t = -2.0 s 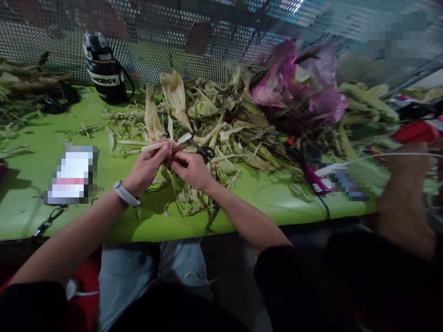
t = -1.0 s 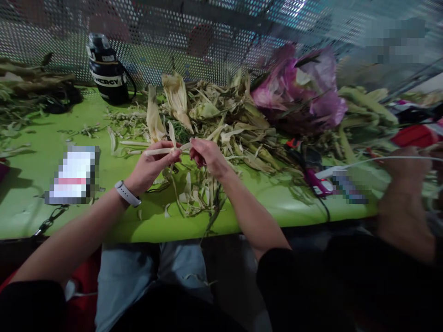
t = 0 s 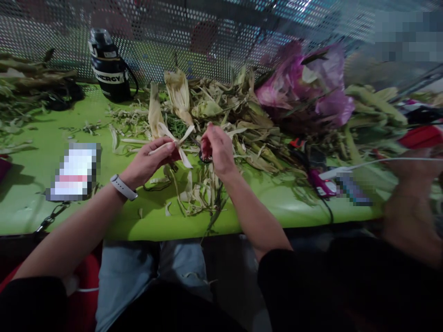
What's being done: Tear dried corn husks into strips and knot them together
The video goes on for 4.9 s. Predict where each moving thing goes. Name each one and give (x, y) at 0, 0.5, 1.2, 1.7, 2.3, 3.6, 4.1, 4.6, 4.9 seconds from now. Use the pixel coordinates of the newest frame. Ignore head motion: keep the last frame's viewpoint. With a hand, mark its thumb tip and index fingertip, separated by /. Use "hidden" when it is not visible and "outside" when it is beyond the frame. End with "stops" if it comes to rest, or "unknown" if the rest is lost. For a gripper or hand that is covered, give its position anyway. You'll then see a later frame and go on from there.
knotted corn husk strips: (179, 145) (178, 142) (173, 145) (171, 148) (172, 150) (179, 157) (182, 148) (185, 149) (184, 153)
left hand: (176, 146)/(177, 147) (175, 147)/(179, 138) (177, 146)/(177, 146) (174, 145)/(172, 141) (174, 146)/(172, 142) (182, 155)/(182, 151) (183, 152)/(184, 146) (190, 163)/(189, 162) (184, 159)/(185, 159)
right hand: (206, 127)/(203, 143) (179, 149)/(182, 149) (170, 161)/(180, 160) (170, 165)/(178, 167) (170, 166)/(178, 168) (188, 145)/(193, 161) (187, 140)/(185, 155) (184, 144)/(181, 149) (186, 143)/(182, 150)

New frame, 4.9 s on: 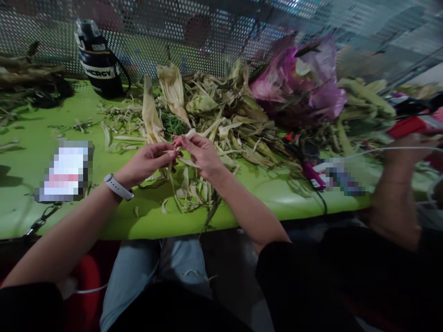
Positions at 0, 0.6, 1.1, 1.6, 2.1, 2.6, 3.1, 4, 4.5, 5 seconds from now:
knotted corn husk strips: (178, 148) (179, 146) (178, 148) (179, 159) (174, 152) (171, 144) (166, 142) (177, 150) (166, 145) (166, 143)
left hand: (178, 155)/(179, 155) (178, 151)/(179, 146) (179, 153)/(179, 161) (187, 166)/(181, 170) (177, 152)/(178, 157) (170, 142)/(173, 146) (172, 143)/(172, 143) (179, 153)/(179, 158) (168, 136)/(168, 151) (166, 138)/(169, 143)
right hand: (179, 138)/(176, 146) (182, 132)/(178, 141) (183, 133)/(179, 142) (174, 147)/(171, 149) (183, 132)/(192, 150) (199, 120)/(196, 142) (174, 144)/(181, 155) (182, 134)/(180, 144) (167, 155)/(169, 157) (166, 147)/(167, 158)

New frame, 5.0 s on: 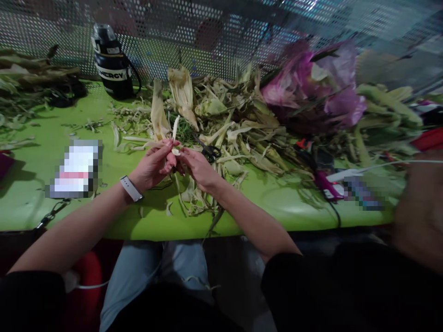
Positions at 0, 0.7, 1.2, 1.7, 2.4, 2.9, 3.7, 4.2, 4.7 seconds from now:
knotted corn husk strips: (174, 146) (174, 147) (172, 139) (170, 137) (174, 136) (174, 140) (172, 142) (178, 145) (178, 143)
left hand: (174, 140)/(177, 145) (175, 145)/(175, 145) (167, 136)/(169, 131) (148, 126)/(157, 127) (170, 136)/(170, 136) (175, 147)/(167, 131) (176, 144)/(173, 133) (176, 154)/(181, 142) (179, 150)/(177, 130)
right hand: (174, 150)/(174, 160) (176, 150)/(175, 159) (180, 148)/(180, 149) (187, 143)/(186, 143) (183, 150)/(178, 145) (182, 152)/(181, 140) (176, 160)/(169, 155) (182, 150)/(182, 150) (182, 146)/(185, 147)

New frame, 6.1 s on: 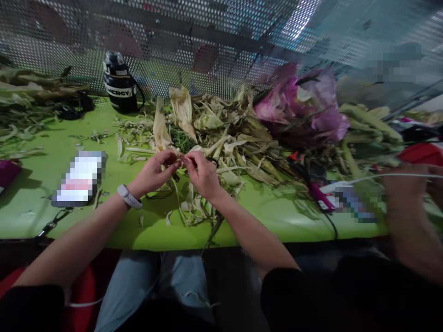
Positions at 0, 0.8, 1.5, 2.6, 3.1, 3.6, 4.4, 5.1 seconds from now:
left hand: (182, 164)/(181, 164) (182, 168)/(181, 161) (183, 161)/(186, 154) (183, 164)/(183, 164) (183, 163)/(180, 161) (184, 164)/(183, 159) (184, 166)/(177, 156) (185, 169)/(178, 161)
right hand: (184, 160)/(183, 160) (181, 159)/(186, 162) (188, 155)/(190, 158) (183, 157)/(187, 159) (184, 159)/(185, 157) (182, 159)/(189, 152) stops

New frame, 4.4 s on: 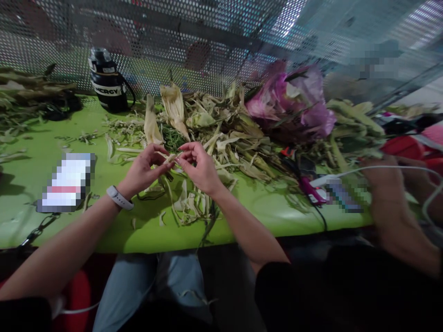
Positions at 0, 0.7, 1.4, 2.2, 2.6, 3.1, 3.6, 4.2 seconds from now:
knotted corn husk strips: (173, 159) (174, 161) (176, 168) (175, 164) (175, 165) (175, 168) (171, 165) (173, 170)
left hand: (175, 167)/(168, 156) (176, 170)/(170, 161) (180, 177)/(176, 167) (177, 172)/(174, 160) (178, 173)/(176, 161) (173, 160)/(174, 163) (170, 155)/(165, 160) (173, 162)/(168, 163)
right hand: (176, 159)/(180, 150) (177, 161)/(180, 153) (177, 167)/(182, 160) (177, 160)/(185, 161) (176, 163)/(181, 156) (175, 164)/(185, 163) (175, 160)/(185, 163) (171, 163)/(175, 165)

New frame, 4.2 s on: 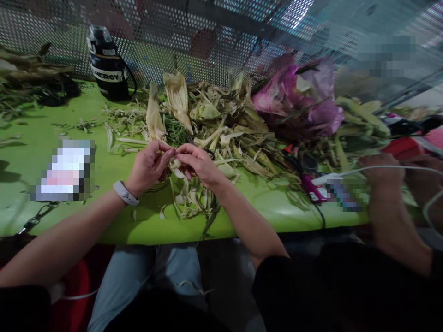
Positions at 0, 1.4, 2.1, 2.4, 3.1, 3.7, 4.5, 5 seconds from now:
knotted corn husk strips: (175, 162) (174, 158) (176, 163) (179, 165) (175, 158) (173, 149) (166, 141) (171, 145)
left hand: (175, 153)/(170, 155) (178, 151)/(172, 168) (185, 166)/(180, 175) (186, 169)/(176, 178) (185, 164)/(183, 165) (179, 153)/(175, 157) (170, 143)/(170, 140) (174, 148)/(175, 150)
right hand: (173, 154)/(177, 157) (170, 168)/(176, 159) (178, 154)/(178, 155) (178, 148)/(180, 151) (177, 149)/(186, 162) (182, 144)/(184, 162) (166, 159)/(168, 163) (161, 165)/(166, 169)

